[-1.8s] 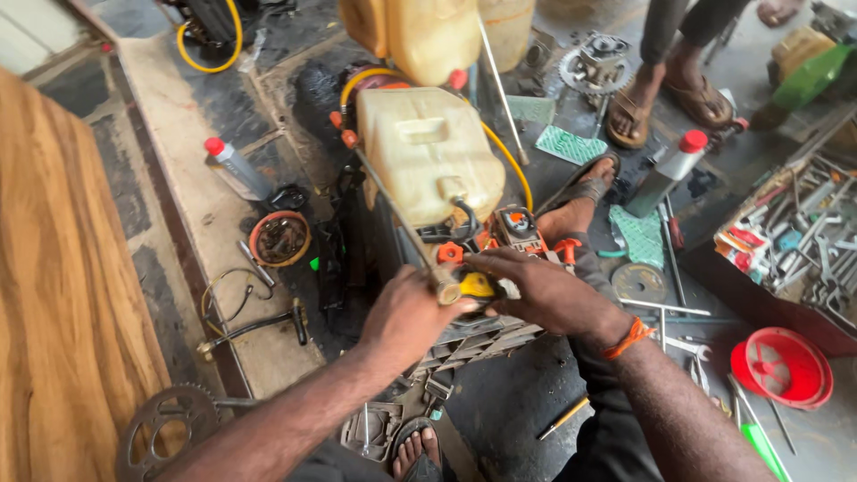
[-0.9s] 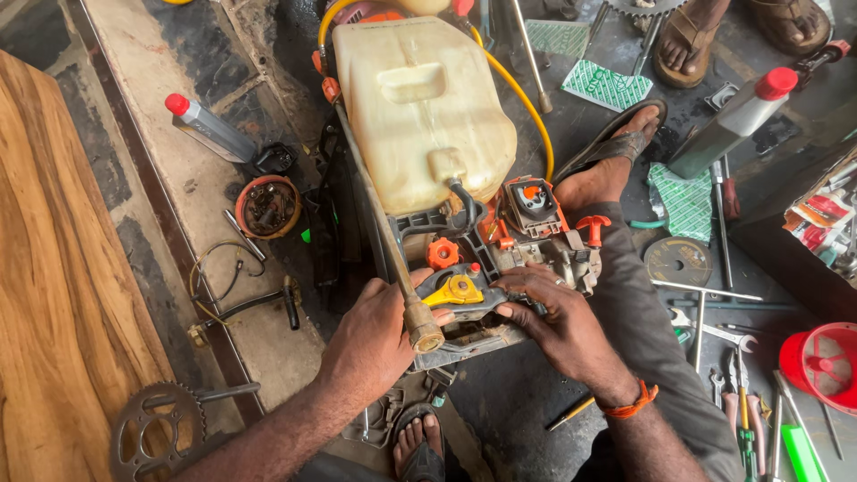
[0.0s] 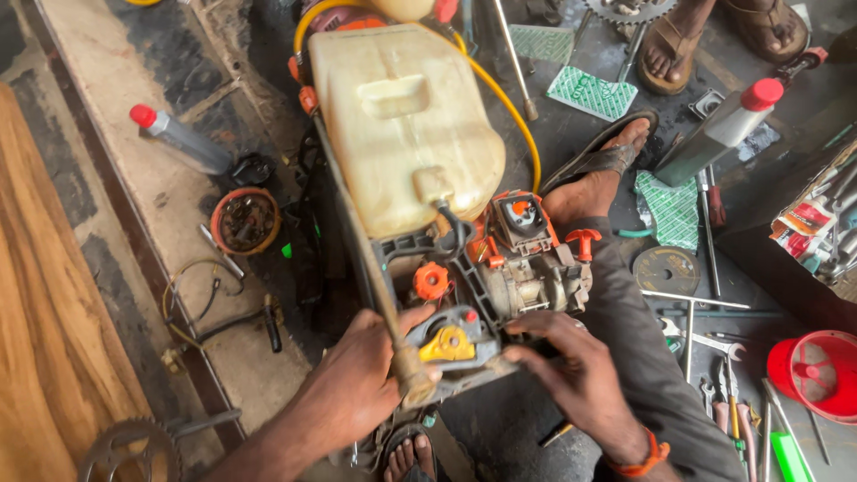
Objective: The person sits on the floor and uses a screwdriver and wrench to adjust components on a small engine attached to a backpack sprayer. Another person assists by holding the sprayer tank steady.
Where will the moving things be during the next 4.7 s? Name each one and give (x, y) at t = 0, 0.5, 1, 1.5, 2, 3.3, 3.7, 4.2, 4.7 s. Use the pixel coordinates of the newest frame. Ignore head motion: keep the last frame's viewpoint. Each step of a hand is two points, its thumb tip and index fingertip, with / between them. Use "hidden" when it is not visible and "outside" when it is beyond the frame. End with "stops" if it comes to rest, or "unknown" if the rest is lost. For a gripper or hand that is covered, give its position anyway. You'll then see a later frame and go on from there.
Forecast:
grey throttle control with yellow lever: (451, 341) (449, 359) (455, 358) (465, 373) (467, 370) (474, 374) (475, 368) (480, 370) (452, 360)
left hand: (431, 379)/(423, 310) (429, 396)/(422, 325) (440, 395)/(424, 329) (448, 407)/(426, 341) (450, 403)/(428, 336) (452, 402)/(451, 326) (455, 397)/(451, 326) (467, 402)/(458, 328) (444, 410)/(442, 315)
right hand: (516, 357)/(518, 332) (500, 375)/(497, 333) (509, 367)/(503, 337) (516, 378)/(514, 349) (521, 374)/(519, 343) (474, 429)/(498, 354) (481, 423)/(499, 351) (479, 420)/(502, 351) (460, 405)/(478, 333)

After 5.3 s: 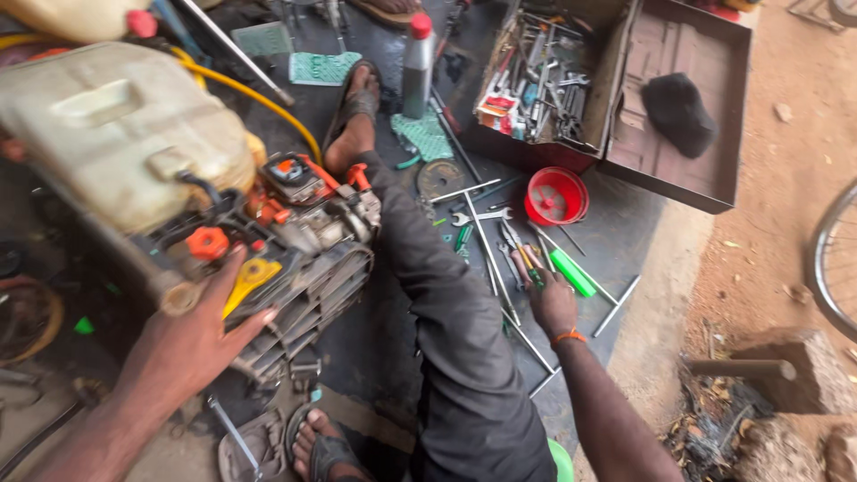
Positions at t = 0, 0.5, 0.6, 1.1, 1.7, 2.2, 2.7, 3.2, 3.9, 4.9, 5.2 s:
grey throttle control with yellow lever: (256, 274) (271, 273) (273, 269) (275, 263) (274, 257) (281, 252) (281, 249) (274, 255) (279, 264) (276, 264) (272, 265)
screwdriver with yellow shaft and dark green handle: (528, 262) (542, 267) (532, 269) (380, 355) (370, 336) (375, 324) (385, 312) (371, 339) (362, 367) (355, 355) (348, 371)
left hand: (268, 320)/(236, 247) (284, 313)/(244, 243) (287, 313)/(248, 244) (286, 304)/(248, 237) (285, 300)/(254, 257) (291, 297)/(260, 254) (293, 296)/(258, 255) (286, 299)/(257, 250) (286, 307)/(260, 267) (284, 310)/(255, 269) (279, 308)/(253, 268)
right hand: (526, 283)/(535, 269) (533, 278)/(547, 274) (525, 288)/(536, 278) (392, 385)/(392, 345) (387, 365)/(386, 331) (394, 349)/(393, 321) (401, 332)/(398, 310) (396, 342)/(391, 336) (384, 370)/(374, 379) (374, 392)/(379, 360) (372, 381)/(353, 386)

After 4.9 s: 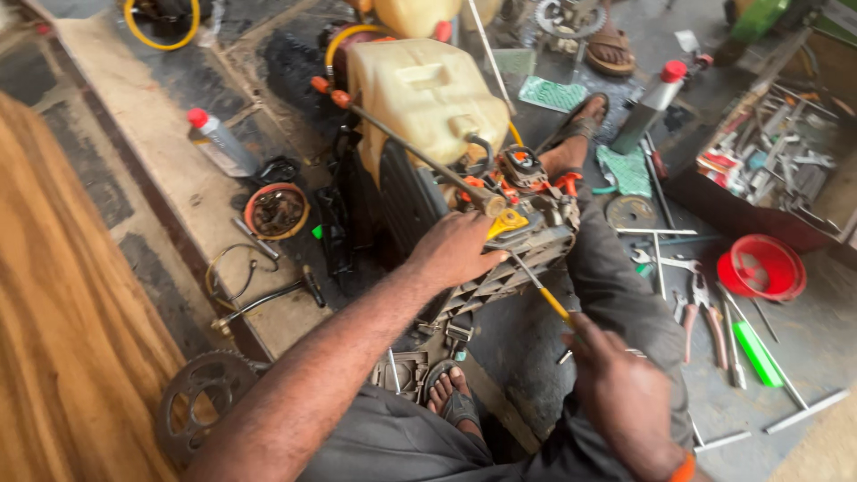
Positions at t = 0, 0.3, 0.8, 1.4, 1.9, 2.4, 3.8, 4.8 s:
grey throttle control with yellow lever: (509, 221) (505, 221) (491, 222) (483, 226) (485, 226) (495, 243) (511, 258) (510, 268)
screwdriver with yellow shaft and dark green handle: (558, 308) (543, 321) (532, 311) (626, 306) (648, 255) (577, 298) (615, 264) (527, 220)
left hand: (504, 257)/(489, 221) (500, 255)/(487, 220) (500, 250)/(481, 195) (491, 255)/(475, 201) (492, 274)/(469, 203) (484, 281)/(482, 211) (511, 278)/(502, 228) (517, 292)/(494, 234)
right hand: (566, 343)/(573, 322) (562, 337)/(539, 337) (536, 328)/(537, 330) (630, 342)/(614, 334) (643, 265)/(641, 271) (566, 304)/(578, 298) (604, 278)/(600, 273) (517, 240)/(515, 247)

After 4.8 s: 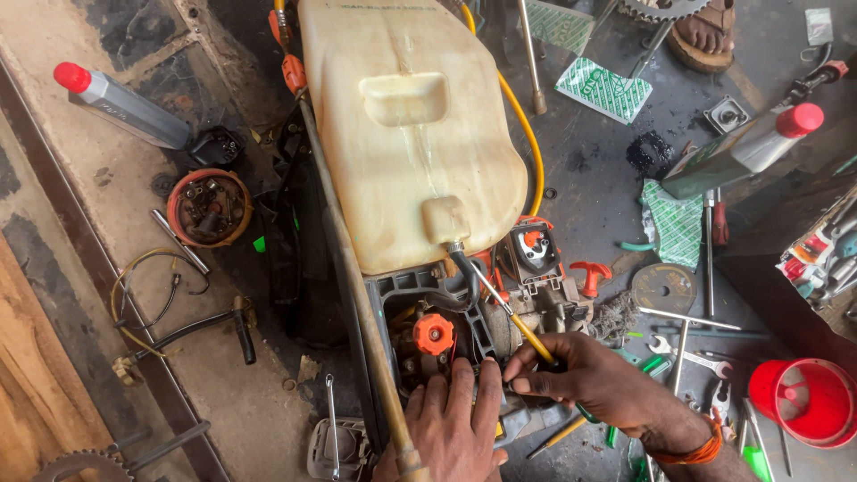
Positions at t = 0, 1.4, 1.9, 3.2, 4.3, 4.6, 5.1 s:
grey throttle control with yellow lever: (498, 426) hidden (490, 408) (478, 415) stops
screwdriver with yellow shaft and dark green handle: (540, 348) (652, 373) (638, 359) (632, 362) (632, 370) stops
left hand: (501, 462)/(487, 364) (576, 382)/(592, 343) (570, 369)/(576, 355) (561, 384)/(559, 372) (560, 396)/(536, 378) stops
right hand: (518, 386)/(513, 382) (703, 428)/(673, 384) (718, 378)/(707, 352) (714, 377)/(698, 350) (720, 387)/(706, 358) (719, 384)/(708, 359) (721, 392)/(709, 367)

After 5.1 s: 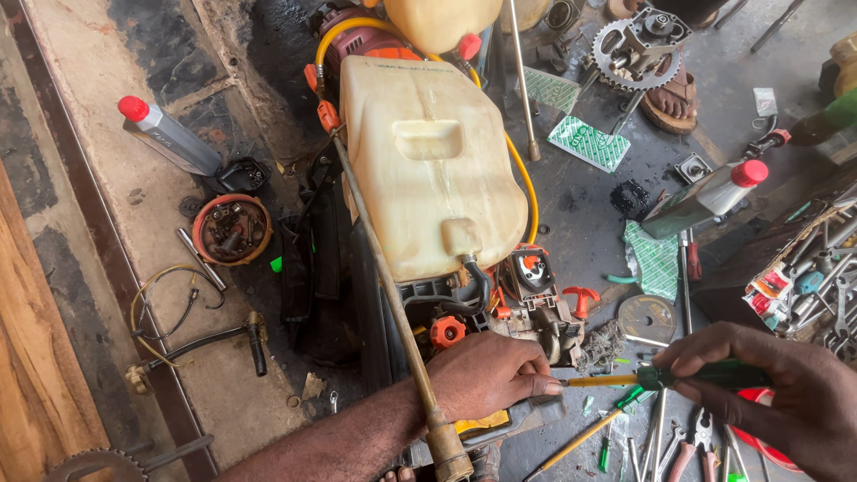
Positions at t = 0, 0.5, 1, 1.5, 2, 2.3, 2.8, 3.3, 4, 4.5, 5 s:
grey throttle control with yellow lever: (487, 416) (486, 415) hidden hidden hidden hidden hidden hidden (528, 395) hidden hidden
screwdriver with yellow shaft and dark green handle: (623, 379) (585, 406) (596, 395) (592, 386) (598, 396) (596, 397) (578, 414) (582, 396) (585, 398) hidden hidden
left hand: (558, 396)/(533, 386) (542, 408)/(532, 390) (579, 418)/(569, 387) (583, 412)/(566, 390) (578, 411)/(564, 388) (549, 421)/(527, 364) (539, 435)/(542, 358) (547, 439)/(545, 358) (533, 426)/(547, 361) (586, 410)/(604, 348) (623, 429)/(636, 359)
right hand: (697, 396)/(686, 374) (657, 447)/(624, 418) (600, 416)/(639, 387) (644, 410)/(679, 391) (635, 424)/(662, 401) (677, 438)/(637, 393) (665, 463)/(618, 416) (669, 454)/(628, 411) (606, 414)/(644, 420) (519, 349)/(539, 329) unknown

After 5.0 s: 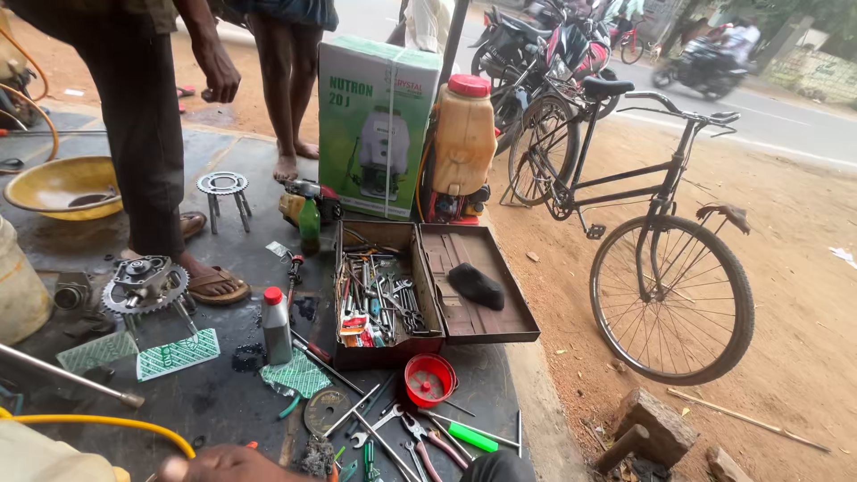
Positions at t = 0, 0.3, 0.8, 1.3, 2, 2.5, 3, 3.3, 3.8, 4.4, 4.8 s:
screwdriver with yellow shaft and dark green handle: hidden hidden outside (284, 480) outside outside (292, 458) outside (305, 468) outside outside
left hand: outside/(307, 440) outside/(286, 442) outside outside outside outside outside outside outside outside outside

